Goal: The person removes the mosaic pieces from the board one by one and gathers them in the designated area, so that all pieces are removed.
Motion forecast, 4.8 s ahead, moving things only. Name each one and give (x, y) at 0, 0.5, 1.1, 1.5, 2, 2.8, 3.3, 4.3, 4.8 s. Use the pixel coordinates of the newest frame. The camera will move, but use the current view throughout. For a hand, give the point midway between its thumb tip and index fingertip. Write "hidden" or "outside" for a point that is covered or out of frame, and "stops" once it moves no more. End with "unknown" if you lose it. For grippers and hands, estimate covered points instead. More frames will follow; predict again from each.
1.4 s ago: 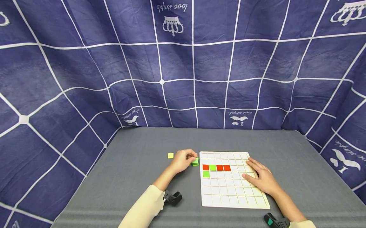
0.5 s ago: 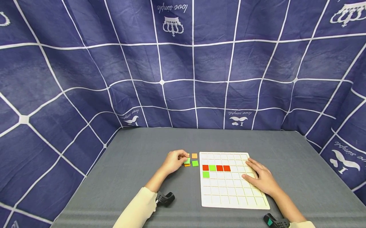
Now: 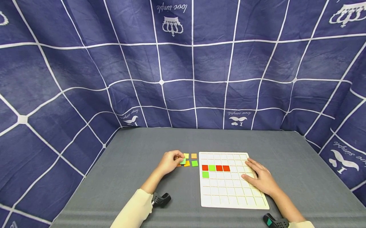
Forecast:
light green square tile: (183, 161) (178, 162) (171, 163) stops
left hand: (181, 160) (176, 161) (169, 162) (168, 163) (168, 162) (170, 160) (182, 161) (194, 163) (203, 165)

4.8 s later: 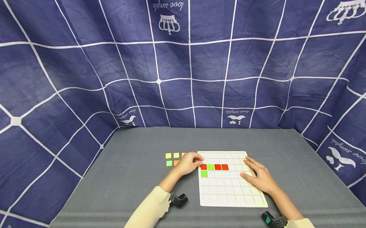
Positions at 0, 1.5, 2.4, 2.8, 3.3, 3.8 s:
red square tile: (204, 167) (202, 165) (194, 168) stops
left hand: (201, 164) (202, 164) (195, 167) stops

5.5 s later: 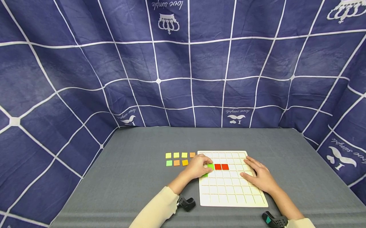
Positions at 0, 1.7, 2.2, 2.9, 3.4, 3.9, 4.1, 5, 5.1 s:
green square tile: (210, 167) (205, 166) (200, 166) (193, 165) (189, 167) (187, 169) stops
left hand: (212, 169) (205, 165) (200, 165) (192, 164) (189, 166) (186, 168) stops

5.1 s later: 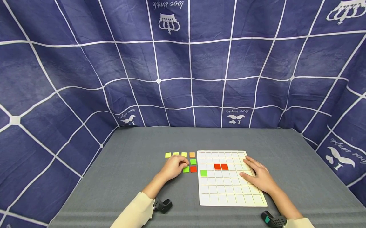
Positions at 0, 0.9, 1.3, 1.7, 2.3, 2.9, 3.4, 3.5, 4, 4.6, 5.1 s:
red square tile: (217, 167) (217, 167) (217, 167) (217, 167) (217, 167) (217, 167) (217, 167) (217, 167) (217, 165) (213, 166) (206, 166)
left hand: (186, 167) (197, 164) (201, 164) (206, 164) (212, 166) (217, 167) (218, 169) (218, 168) (219, 168) (213, 166) (207, 166)

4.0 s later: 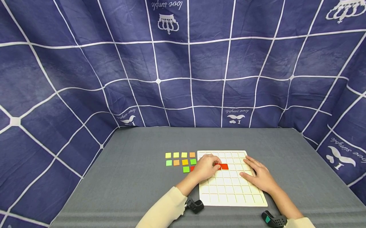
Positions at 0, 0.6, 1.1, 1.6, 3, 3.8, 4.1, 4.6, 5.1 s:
red square tile: (217, 165) (213, 166) (206, 166) (201, 165) (185, 163) (180, 167) stops
left hand: (219, 168) (213, 166) (207, 166) (201, 165) (184, 163) (180, 166) (178, 167) stops

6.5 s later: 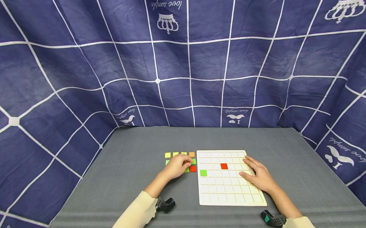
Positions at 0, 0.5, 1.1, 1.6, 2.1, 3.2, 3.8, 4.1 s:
left hand: (189, 166) (195, 166) (199, 165) (206, 166) (213, 167) (222, 166) (225, 168) (225, 169)

